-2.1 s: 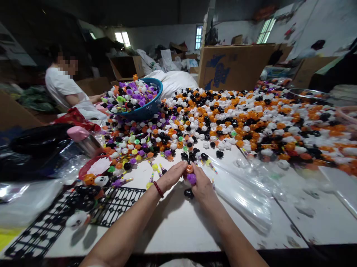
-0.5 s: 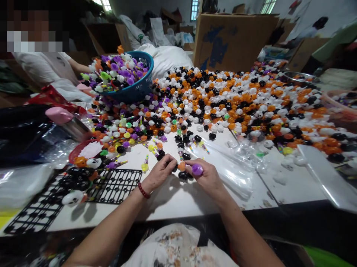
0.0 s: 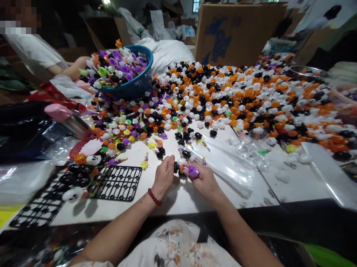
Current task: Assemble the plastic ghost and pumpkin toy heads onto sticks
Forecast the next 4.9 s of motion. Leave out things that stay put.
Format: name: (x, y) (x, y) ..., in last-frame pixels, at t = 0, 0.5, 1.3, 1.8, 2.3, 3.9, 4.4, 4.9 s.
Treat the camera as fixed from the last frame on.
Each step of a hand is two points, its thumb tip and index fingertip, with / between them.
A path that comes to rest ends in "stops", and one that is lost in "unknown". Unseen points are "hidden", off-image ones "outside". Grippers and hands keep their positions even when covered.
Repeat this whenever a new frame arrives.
purple-topped toy stick: (193, 172) (200, 163) (162, 175) (159, 171) (178, 168) (180, 167) (180, 167) (175, 166)
orange-topped toy stick: (183, 168) (189, 158) hidden hidden hidden hidden hidden hidden
black toy head: (176, 168) (182, 154) (184, 155) (184, 155) (184, 155) (184, 155) (184, 155) hidden
yellow-topped toy stick: (145, 163) (145, 163) (159, 170) (157, 162) (167, 162) (170, 167) (173, 166) (169, 173)
black toy head: hidden hidden hidden hidden (151, 161) (166, 167) hidden hidden
left hand: (174, 156)/(173, 167) (163, 160)/(165, 164) (135, 157)/(139, 150) (141, 152)/(139, 148) (155, 154)/(153, 156) (164, 159)/(165, 168) unknown
right hand: (186, 171)/(180, 168) (192, 162)/(189, 156) (166, 168)/(157, 162) (169, 167)/(162, 167) (176, 169)/(169, 165) (172, 171)/(171, 173) (179, 169)/(176, 170) (175, 164)/(171, 151)

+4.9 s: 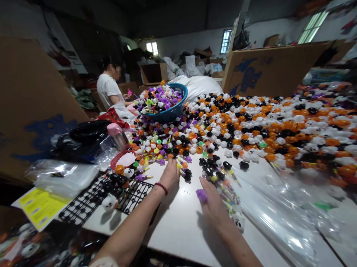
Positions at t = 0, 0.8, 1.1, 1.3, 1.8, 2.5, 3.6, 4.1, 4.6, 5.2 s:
purple-topped toy stick: (201, 196) (191, 223) (188, 221) (188, 221) (189, 217) (190, 213) (212, 266) outside outside (212, 235)
yellow-topped toy stick: (195, 201) (188, 211) (186, 210) (186, 209) (187, 207) (189, 204) (198, 254) (198, 263) (199, 263) (198, 232)
orange pumpkin head: hidden hidden hidden hidden hidden hidden (186, 253) (185, 258) (189, 259) (191, 234)
black toy head: hidden hidden hidden hidden hidden hidden outside outside outside (187, 249)
left hand: (180, 168)/(181, 167) (190, 146)/(191, 139) (182, 150)/(184, 147) (175, 154)/(179, 156) (190, 153)/(189, 149) (193, 145)/(185, 145) (192, 254)/(195, 239) (184, 243)/(188, 242) (190, 244)/(190, 246) (189, 221)/(191, 229)
right hand: (202, 193)/(199, 177) (194, 225)/(185, 212) (192, 225)/(184, 210) (195, 230)/(185, 211) (198, 229)/(190, 219) (196, 224)/(192, 195) (198, 263)/(196, 248) outside/(197, 260) outside/(198, 256) (200, 233)/(195, 229)

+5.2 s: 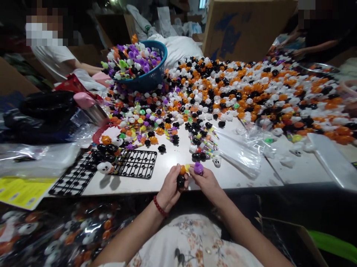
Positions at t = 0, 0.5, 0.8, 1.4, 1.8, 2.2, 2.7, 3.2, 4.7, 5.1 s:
purple-topped toy stick: (198, 169) (193, 173) (199, 167) (202, 148) (189, 169) (188, 171) (190, 171) (191, 172) (190, 177) (191, 179)
yellow-topped toy stick: (188, 169) (186, 172) (188, 168) (190, 144) (186, 139) stops
orange pumpkin head: (183, 170) (179, 168) (181, 165) (184, 141) (185, 133) stops
black toy head: (180, 182) (180, 182) (179, 176) (177, 167) (175, 166) (180, 166) (182, 168) (182, 170) (184, 172) (184, 174)
left hand: (180, 164)/(182, 171) (183, 165)/(180, 170) (184, 160)/(182, 165) (176, 158)/(179, 160) (176, 163)/(174, 157) (179, 159)/(180, 162) (182, 161)/(182, 164) (182, 162)/(181, 168) (183, 163)/(180, 173) (184, 164)/(180, 175)
right hand: (189, 170)/(185, 170) (187, 176)/(187, 180) (191, 170)/(191, 174) (201, 148)/(197, 141) (189, 172)/(187, 170) (188, 176)/(186, 169) (191, 175)/(187, 167) (193, 176)/(191, 170) (192, 178)/(190, 180) (191, 178)/(190, 178)

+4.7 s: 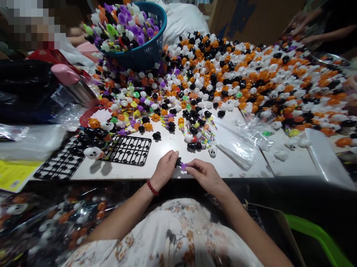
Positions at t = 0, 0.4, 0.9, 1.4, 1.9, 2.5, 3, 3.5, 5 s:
purple-topped toy stick: (184, 167) (185, 168) (185, 168) (184, 170) (185, 165) (185, 167) (189, 158) (190, 158) hidden
black toy head: (178, 162) (179, 164) (179, 164) (179, 166) (177, 162) (179, 164) (177, 159) (179, 161) (161, 155)
black-topped toy stick: (171, 126) (171, 126) (171, 126) (171, 126) (171, 126) (171, 126) (171, 126) (171, 126) (162, 124)
left hand: (178, 152)/(174, 162) (179, 153)/(174, 164) (181, 155)/(176, 164) (183, 156)/(176, 164) (177, 151)/(175, 161) (180, 154)/(176, 164) (174, 152)/(177, 164) (175, 154)/(180, 163) (157, 150)/(162, 154)
right hand: (186, 168)/(184, 169) (185, 168)/(184, 168) (185, 168)/(183, 169) (187, 171)/(184, 170) (187, 166)/(182, 161) (184, 169)/(181, 167) (191, 162)/(189, 158) (190, 162)/(187, 157) (166, 129)/(167, 130)

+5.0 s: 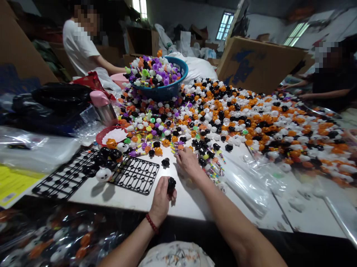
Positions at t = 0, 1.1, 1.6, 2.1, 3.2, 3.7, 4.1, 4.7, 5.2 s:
black toy head: (166, 162) (166, 162) (166, 162) (166, 162) (176, 176) (179, 179) (181, 187) hidden hidden
black toy head: (171, 185) (173, 184) (176, 187) (204, 161) hidden hidden hidden hidden hidden
black-topped toy stick: (176, 152) (186, 184) (186, 187) (213, 162) hidden hidden hidden hidden hidden
black-topped yellow toy stick: hidden hidden hidden hidden (193, 179) (195, 182) (193, 190) hidden hidden
orange pumpkin head: (158, 151) (158, 151) (158, 151) (158, 151) (158, 151) (158, 151) (158, 151) (166, 157) (174, 164)
left hand: (167, 178)/(171, 184) (171, 178)/(173, 184) (175, 178)/(174, 187) (172, 174)/(172, 174) (171, 164)/(176, 175) (176, 168)/(181, 179) (181, 178)/(181, 187) (165, 154)/(165, 149) (173, 160)/(176, 161)
right hand: (177, 156)/(178, 156) (185, 181)/(188, 181) (180, 185)/(183, 186) (209, 160)/(210, 157) (190, 181)/(192, 178) (191, 185)/(193, 182) (184, 190)/(187, 189) (193, 168)/(190, 165) (190, 172)/(188, 162)

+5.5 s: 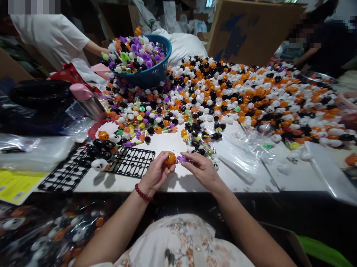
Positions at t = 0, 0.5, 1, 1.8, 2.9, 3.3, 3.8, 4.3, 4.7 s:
purple-topped toy stick: (182, 159) (184, 163) (184, 169) (185, 169) (180, 148) stops
orange pumpkin head: (171, 159) (176, 164) (178, 168) (178, 169) (174, 148) stops
orange-topped toy stick: hidden hidden hidden (167, 128) (167, 128) (167, 128) (167, 128) (175, 128) (187, 126)
left hand: (169, 153)/(172, 155) (175, 157)/(177, 161) (177, 160)/(179, 168) (180, 158)/(178, 169) unknown
right hand: (183, 163)/(180, 154) (185, 167)/(182, 161) (183, 169)/(183, 168) (183, 171)/(185, 172) (192, 154)/(190, 147) (174, 135)/(171, 136) (173, 130)/(172, 128) (175, 129)/(177, 131) (188, 129)/(188, 131)

